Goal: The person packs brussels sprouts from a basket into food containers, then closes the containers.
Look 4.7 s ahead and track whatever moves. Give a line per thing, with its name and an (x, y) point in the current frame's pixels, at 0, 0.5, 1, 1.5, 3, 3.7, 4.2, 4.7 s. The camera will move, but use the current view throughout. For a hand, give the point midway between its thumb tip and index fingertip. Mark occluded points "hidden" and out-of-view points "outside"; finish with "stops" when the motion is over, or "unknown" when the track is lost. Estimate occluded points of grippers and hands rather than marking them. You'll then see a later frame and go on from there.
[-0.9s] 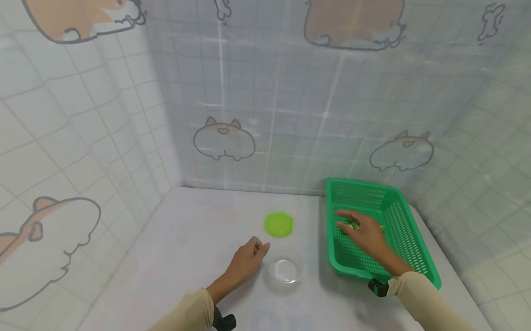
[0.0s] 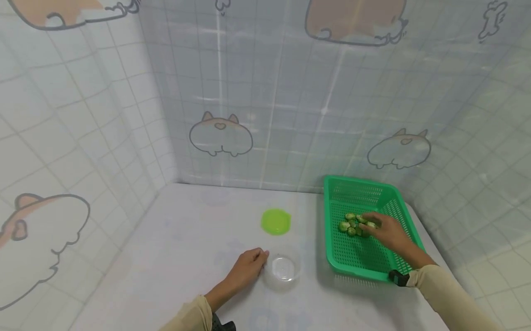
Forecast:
small green brussels sprout: hidden (365, 233) (365, 233) (366, 233) (367, 232) (361, 230) (357, 230) (347, 231)
right hand: (357, 223) (360, 230) (364, 234) (363, 235) (362, 234) (356, 232) (353, 231) (342, 231)

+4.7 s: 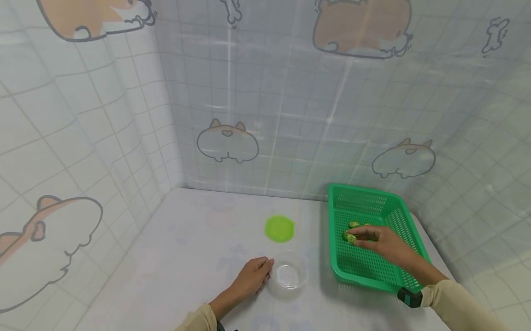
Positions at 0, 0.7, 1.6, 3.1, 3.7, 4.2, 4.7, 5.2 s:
small green brussels sprout: (352, 239) (333, 243) (301, 254) (279, 272) stops
right hand: (347, 239) (328, 245) (294, 257) (271, 277) (270, 278) (272, 277) (274, 274) (278, 269)

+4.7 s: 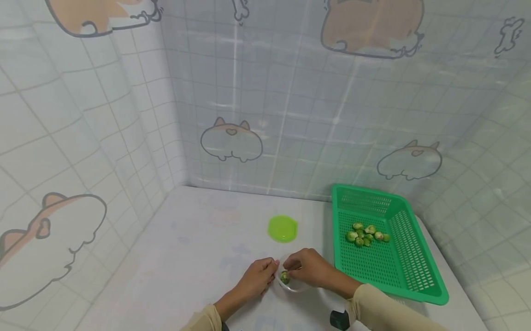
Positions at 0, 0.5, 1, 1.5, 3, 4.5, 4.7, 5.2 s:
right hand: (278, 275) (282, 271) (288, 263) (297, 253) (327, 236) (345, 234) stops

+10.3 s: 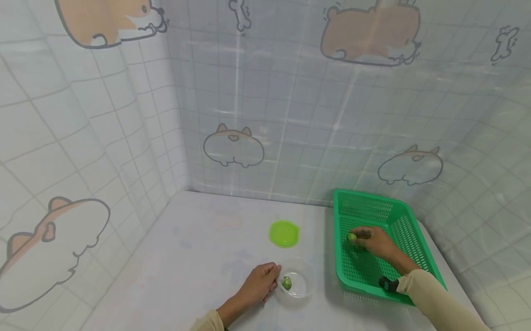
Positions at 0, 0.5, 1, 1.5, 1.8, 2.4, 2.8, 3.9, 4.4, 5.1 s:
round green brussels sprout: (353, 237) (353, 236) (354, 231) (349, 229) (343, 230) (328, 239) (317, 248) (301, 263) (295, 271) (293, 273)
right hand: (345, 239) (346, 237) (347, 231) (343, 229) (338, 230) (322, 240) (311, 249) (292, 266) (285, 275) (284, 277)

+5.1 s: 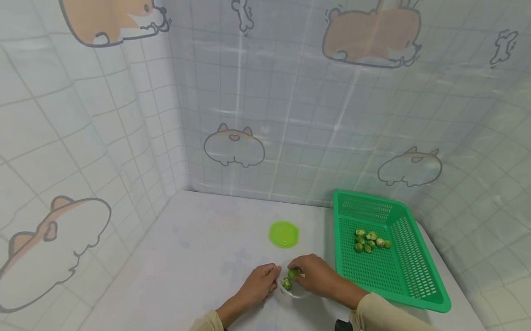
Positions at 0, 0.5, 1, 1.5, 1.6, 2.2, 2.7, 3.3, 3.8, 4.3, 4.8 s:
right hand: (284, 277) (284, 280) (284, 279) (285, 274) (285, 271) (294, 258) (306, 251) (318, 246) (331, 240) (343, 238) (355, 244)

